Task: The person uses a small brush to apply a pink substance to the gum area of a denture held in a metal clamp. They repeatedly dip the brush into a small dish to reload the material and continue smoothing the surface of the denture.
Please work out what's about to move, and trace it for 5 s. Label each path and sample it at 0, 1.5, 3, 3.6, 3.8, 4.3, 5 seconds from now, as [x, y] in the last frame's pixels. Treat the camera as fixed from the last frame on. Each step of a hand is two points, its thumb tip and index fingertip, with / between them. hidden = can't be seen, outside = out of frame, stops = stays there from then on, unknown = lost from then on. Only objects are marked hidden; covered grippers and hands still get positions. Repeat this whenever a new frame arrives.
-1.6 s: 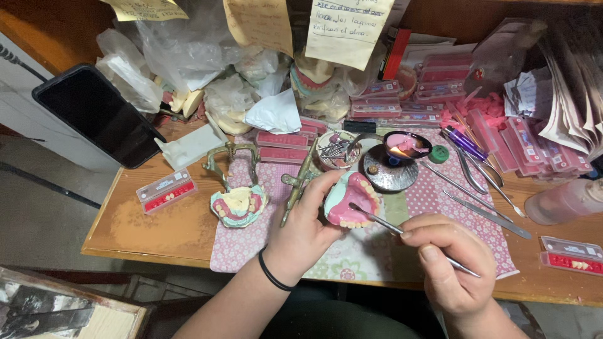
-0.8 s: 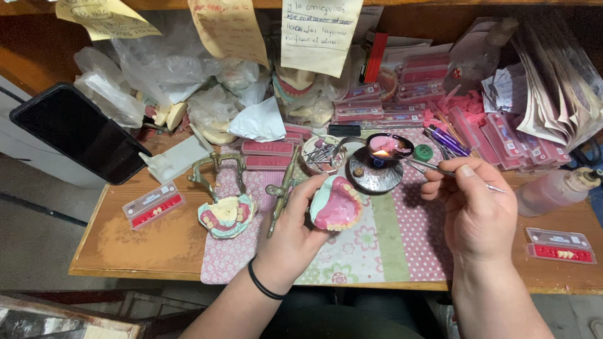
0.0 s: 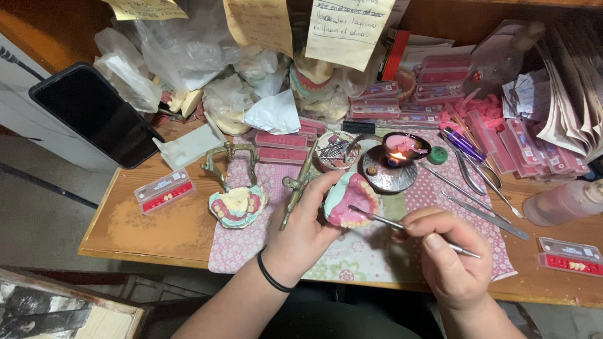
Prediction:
upper wax denture on plaster cast with metal articulator arm: [351, 202] [342, 204] [350, 209] [340, 209] [340, 213] [345, 216] [345, 215]
slim metal wax spatula: [413, 232] [467, 178] [424, 251] [474, 174] [471, 174] [438, 223] [432, 230]
left hand: [351, 218]/[343, 172] [341, 230]/[333, 174] [335, 237]/[346, 185] [348, 237]/[332, 187] [341, 239]/[332, 188] [337, 239]/[336, 190] [339, 240]/[338, 188]
right hand: [429, 239]/[412, 233] [479, 172]/[465, 170] [436, 260]/[416, 252] [488, 166]/[470, 164] [482, 169]/[467, 167] [461, 224]/[440, 219] [449, 235]/[429, 229]

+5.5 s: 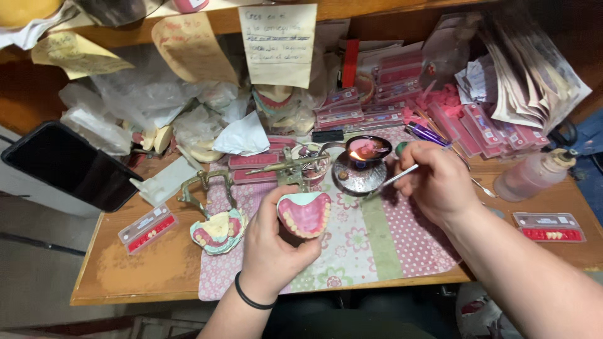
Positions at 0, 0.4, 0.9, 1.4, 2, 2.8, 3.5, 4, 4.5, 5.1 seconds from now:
upper wax denture on plaster cast with metal articulator arm: [303, 214] [303, 214] [303, 214] [302, 213] [301, 215] [291, 212] [295, 212] stops
slim metal wax spatula: [403, 174] [419, 185] [415, 197] [422, 215] [433, 211] [419, 209] [424, 210] stops
round metal alcohol burner: [360, 174] [363, 180] [363, 193] [361, 195] stops
small piece of pink wax: hidden hidden hidden hidden hidden hidden [421, 110] [412, 108] [381, 139] [370, 143]
left hand: [316, 238]/[293, 190] [311, 239]/[291, 191] [316, 238]/[292, 191] [311, 237]/[291, 189] [312, 235]/[287, 189] [310, 232]/[278, 187] [315, 232]/[283, 189] stops
right hand: [413, 152]/[406, 167] [428, 163]/[425, 184] [425, 176]/[416, 192] [438, 190]/[429, 210] [456, 189]/[444, 206] [431, 217]/[418, 209] [434, 151]/[430, 154] [416, 107]/[412, 107] [384, 136]/[383, 135] [377, 139]/[383, 134]

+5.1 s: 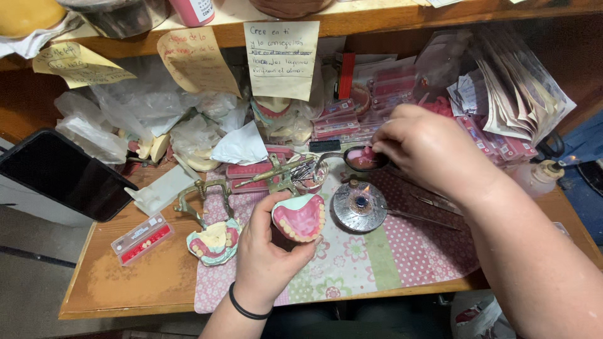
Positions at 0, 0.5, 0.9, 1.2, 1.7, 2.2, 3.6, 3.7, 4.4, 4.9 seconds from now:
slim metal wax spatula: [421, 219] [422, 220] [428, 199] [429, 170] [420, 175] [396, 217] [411, 204] stops
right hand: [375, 148]/[381, 144] [433, 235]/[444, 222] [432, 228]/[425, 190] [441, 169]/[431, 160] [433, 173]/[418, 169] [415, 214]/[396, 212] [416, 197]/[404, 198] stops

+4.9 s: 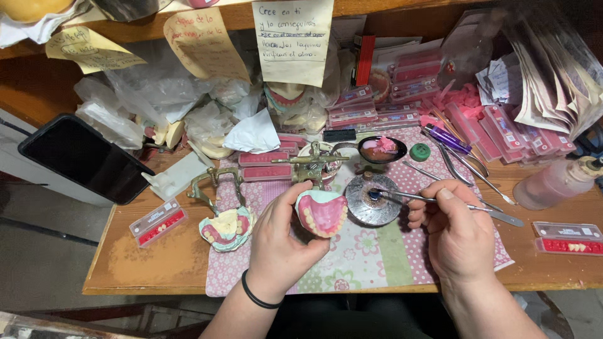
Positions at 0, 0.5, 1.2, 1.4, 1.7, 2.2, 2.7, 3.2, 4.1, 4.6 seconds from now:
slim metal wax spatula: [432, 201] [430, 216] [404, 238] [404, 237] [407, 239] [400, 227] [441, 171] [410, 214] [407, 226] [415, 223]
left hand: [320, 239]/[306, 186] [325, 237]/[310, 188] [325, 239]/[313, 189] [325, 237]/[311, 189] [324, 239]/[311, 189] [322, 242]/[315, 190] stops
right hand: [439, 194]/[427, 195] [436, 212]/[412, 206] [412, 240]/[391, 236] [414, 240]/[393, 237] [416, 243]/[395, 237] [409, 232]/[388, 224] [449, 161]/[432, 162] [425, 209]/[406, 210] [417, 228]/[398, 224] [427, 222]/[408, 220]

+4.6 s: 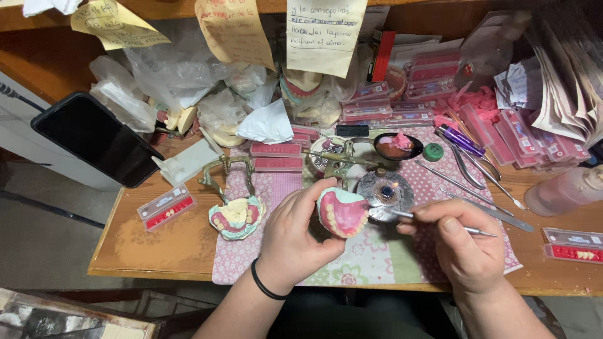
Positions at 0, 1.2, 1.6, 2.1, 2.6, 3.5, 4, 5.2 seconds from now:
slim metal wax spatula: [431, 220] [414, 211] [416, 212] [461, 179] [460, 180] [418, 219] [466, 174] [416, 231]
right hand: [444, 221]/[423, 217] [427, 211]/[408, 208] [430, 211]/[410, 208] [477, 170]/[452, 170] [475, 174]/[451, 172] [431, 218]/[411, 216] [483, 166]/[461, 166] [430, 233]/[410, 231]

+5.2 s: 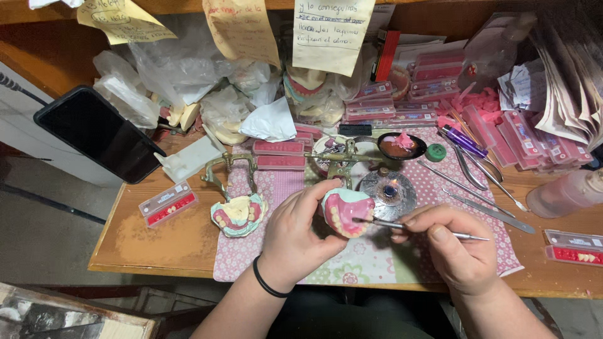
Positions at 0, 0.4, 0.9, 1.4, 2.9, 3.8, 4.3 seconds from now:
upper wax denture on plaster cast with metal articulator arm: [348, 212] [348, 212] [348, 213] [347, 215] [345, 214] [336, 210] [332, 208]
slim metal wax spatula: [419, 229] [427, 223] [466, 175] [452, 197] [408, 238] [471, 174] [470, 182]
right hand: [434, 231]/[413, 229] [439, 226]/[419, 224] [478, 168]/[459, 165] [467, 191]/[442, 188] [414, 242]/[396, 234] [487, 166]/[465, 165] [487, 173]/[463, 172]

